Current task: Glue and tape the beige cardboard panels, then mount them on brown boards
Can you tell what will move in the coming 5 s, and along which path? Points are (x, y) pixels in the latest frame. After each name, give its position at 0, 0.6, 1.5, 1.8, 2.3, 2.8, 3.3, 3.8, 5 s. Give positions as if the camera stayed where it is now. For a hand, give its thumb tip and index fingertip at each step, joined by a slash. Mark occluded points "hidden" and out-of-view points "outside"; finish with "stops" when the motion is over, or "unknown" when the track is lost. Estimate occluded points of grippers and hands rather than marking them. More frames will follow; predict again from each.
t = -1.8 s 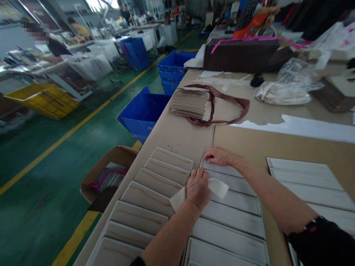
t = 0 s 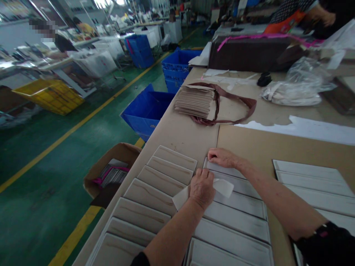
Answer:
bunch of white tape strips: (202, 190) (203, 190) (205, 185) (213, 175) (230, 197) (262, 208) (236, 205) (214, 200) (207, 191)
white tape strip: (226, 168) (227, 168) (224, 169) (226, 173) (239, 178) (256, 187) (236, 175) (238, 183) (229, 171)
left hand: (210, 183)/(213, 180) (211, 183)/(213, 180) (207, 179)/(208, 165) (213, 175)/(218, 175) (242, 179)/(237, 180) (278, 187)/(268, 192) (235, 167)/(232, 165) (227, 174)/(219, 177) (212, 180)/(214, 178)
right hand: (211, 161)/(211, 162) (211, 161)/(211, 162) (221, 165)/(222, 169) (228, 170)/(226, 174) (261, 179)/(263, 178) (267, 179)/(270, 175) (271, 181)/(249, 173) (267, 184)/(269, 176) (217, 162)/(218, 167)

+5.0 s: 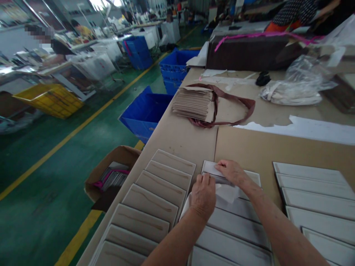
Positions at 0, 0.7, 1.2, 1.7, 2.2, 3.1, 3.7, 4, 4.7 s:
bunch of white tape strips: (206, 197) (207, 196) (208, 193) (211, 191) (212, 191) (212, 190) (236, 217) outside hidden
left hand: (211, 185)/(213, 183) (211, 186)/(213, 183) (211, 186)/(213, 181) (209, 185)/(213, 181) (209, 185)/(212, 180) (208, 185)/(211, 171) (235, 227)/(233, 216) outside unknown
right hand: (216, 166)/(217, 171) (216, 166)/(217, 171) (238, 175)/(237, 173) (252, 176)/(253, 177) (252, 175)/(253, 174) (259, 169)/(257, 168) (233, 167)/(231, 169) outside unknown

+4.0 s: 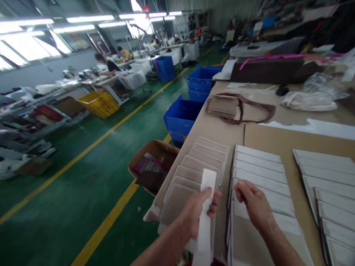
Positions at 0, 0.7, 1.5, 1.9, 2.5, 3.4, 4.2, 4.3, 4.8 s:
bunch of white tape strips: (206, 213) outside outside outside (160, 233) (131, 203) (162, 212) (162, 211) (156, 210)
white tape strip: hidden hidden hidden hidden (112, 209) (166, 206) (140, 180) (141, 179) (144, 176)
left hand: (214, 189)/(220, 196) outside (188, 246)/(198, 250) (207, 245)/(204, 237) (178, 215)/(180, 211) (147, 191)/(144, 193) (168, 208)/(171, 210) (168, 207)/(171, 208) (167, 207)/(171, 207)
right hand: (240, 182)/(238, 194) (132, 263)/outside (200, 232)/(200, 223) (210, 225)/(211, 228) (182, 199)/(185, 199) (200, 194)/(205, 198) (178, 190)/(178, 193) stops

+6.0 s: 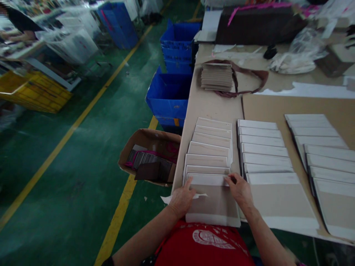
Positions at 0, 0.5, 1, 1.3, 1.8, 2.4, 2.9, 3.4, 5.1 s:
bunch of white tape strips: (182, 198) (182, 198) (183, 196) (184, 195) (186, 198) (192, 196) (193, 190) (195, 192) (189, 201)
white tape strip: hidden hidden hidden hidden hidden hidden hidden (204, 174) (231, 194)
right hand: (227, 178)/(227, 178) (238, 177)/(239, 175) (226, 174)/(224, 176) (197, 176)/(198, 181) (197, 177)/(194, 175) (201, 174)/(202, 179) (197, 179)/(196, 179) (203, 173)/(202, 172) (241, 178)/(238, 182)

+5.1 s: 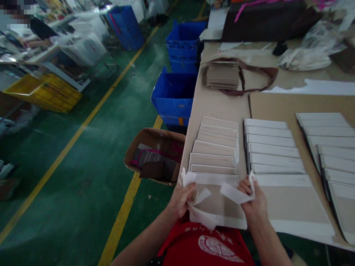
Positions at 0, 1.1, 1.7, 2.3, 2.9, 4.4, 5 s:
bunch of white tape strips: (193, 199) (183, 203) (188, 197) (189, 197) (189, 193) (190, 188) (190, 188)
white tape strip: (237, 194) (241, 224) (211, 210) (209, 177) (210, 173) (213, 171) (211, 170)
left hand: (196, 185)/(195, 186) (186, 207)/(186, 206) (200, 194)/(198, 191) (192, 193)/(196, 191) (193, 186)/(195, 187) stops
right hand: (248, 178)/(245, 182) (243, 207)/(243, 210) (202, 198)/(206, 203) (206, 171)/(206, 175) (204, 168)/(204, 172) (231, 170)/(232, 170) (233, 170)/(233, 170)

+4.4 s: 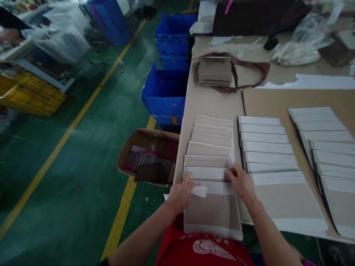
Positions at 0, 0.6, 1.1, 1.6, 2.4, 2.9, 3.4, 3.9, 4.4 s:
bunch of white tape strips: (186, 194) (186, 193) (186, 194) (194, 194) (194, 185) (197, 186) (194, 185) (190, 183) (188, 191)
white tape strip: (209, 174) (207, 173) (221, 173) stops
white tape strip: hidden hidden hidden hidden hidden hidden hidden (200, 170) (215, 174)
left hand: (187, 192)/(191, 188) (188, 193)/(191, 188) (197, 181)/(195, 186) (202, 183)/(199, 190) (197, 174)/(193, 173) (198, 177)/(197, 175) (200, 176)/(198, 175) (195, 174)/(193, 174) (188, 179)/(186, 182)
right hand: (228, 171)/(229, 172) (229, 172)/(229, 171) (217, 173)/(215, 183) (203, 173)/(206, 178) (205, 171)/(206, 174) (202, 172)/(203, 176) (204, 172)/(202, 170) (207, 168)/(209, 173) (227, 161)/(227, 159)

